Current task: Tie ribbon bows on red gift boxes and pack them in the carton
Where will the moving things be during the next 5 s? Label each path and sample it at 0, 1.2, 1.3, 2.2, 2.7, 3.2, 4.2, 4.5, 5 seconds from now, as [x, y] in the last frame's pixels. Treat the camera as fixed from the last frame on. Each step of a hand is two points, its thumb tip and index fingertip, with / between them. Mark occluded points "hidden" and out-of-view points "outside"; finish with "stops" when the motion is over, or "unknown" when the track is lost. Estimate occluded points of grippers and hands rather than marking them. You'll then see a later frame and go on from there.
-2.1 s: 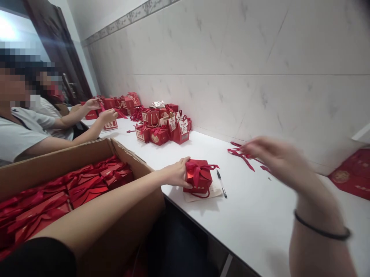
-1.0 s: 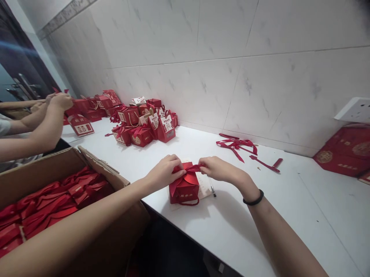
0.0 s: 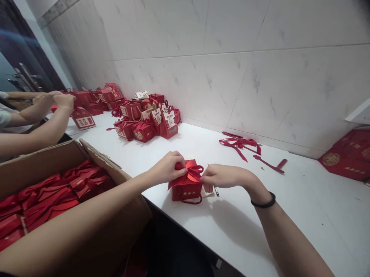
left hand: [187, 170]/[184, 172] [190, 168]/[187, 172] [188, 168]/[187, 173] [188, 167]/[186, 172] [189, 173]/[187, 175] [190, 173]/[189, 175] [189, 172]/[187, 174] [190, 173]/[187, 175] [179, 170]/[180, 169]
right hand: [202, 181]/[210, 193] [201, 173]/[209, 179] [190, 181]/[193, 183] [174, 200]/[173, 183] [169, 202]/[174, 190] [145, 238]/[163, 208] [210, 181]/[222, 187] [207, 168]/[211, 170] [200, 167]/[199, 169]

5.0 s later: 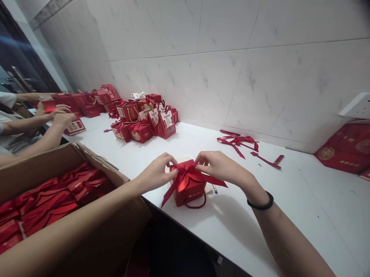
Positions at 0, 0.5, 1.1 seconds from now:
left hand: [177, 169]/[178, 169] [181, 166]/[176, 170] [183, 168]/[174, 179]
right hand: [198, 166]/[197, 168] [199, 166]/[206, 173] [189, 164]/[205, 171]

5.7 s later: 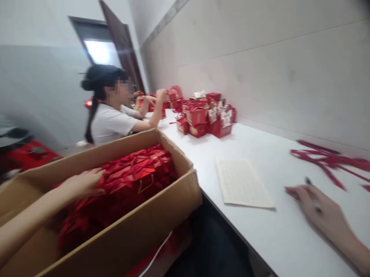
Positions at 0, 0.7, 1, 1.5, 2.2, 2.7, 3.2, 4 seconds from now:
black and clear pen: [313, 195] [314, 193] [323, 198] [291, 203] [288, 196] [296, 201] [294, 200] [290, 198]
left hand: [115, 181]/[116, 168] [238, 186]/[243, 170] [228, 191]/[241, 178] [228, 190]/[241, 178] [228, 191]/[241, 177] [227, 193]/[241, 180] [227, 194]/[240, 179] [228, 191]/[240, 176]
right hand: [298, 190]/[294, 193] [303, 185]/[294, 184] [295, 179]/[296, 186] [259, 182]/[265, 190] [256, 185]/[270, 198] [260, 184]/[265, 199] unknown

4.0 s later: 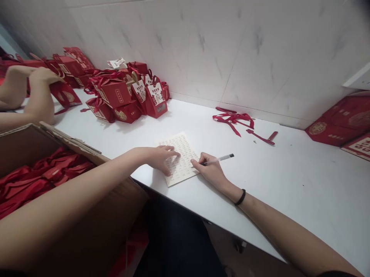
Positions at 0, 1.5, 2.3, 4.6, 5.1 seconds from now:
black and clear pen: [215, 160] [214, 160] [214, 159] [227, 144] [227, 144]
right hand: [193, 161]/[204, 167] [198, 166]/[206, 169] [198, 165]/[206, 168] [220, 145]/[221, 146] [226, 142]/[224, 145]

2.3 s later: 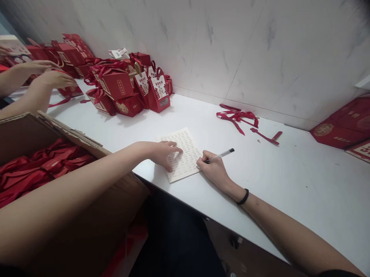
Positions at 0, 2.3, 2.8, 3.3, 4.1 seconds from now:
black and clear pen: [217, 156] [230, 141] [231, 141] [226, 146] [218, 154]
left hand: [171, 172]/[182, 152] [170, 178]/[181, 154] [170, 178]/[181, 155] [175, 165]/[178, 143] [150, 85]/[142, 76]
right hand: [201, 161]/[209, 165] [223, 142]/[225, 143] [230, 139]/[227, 143] unknown

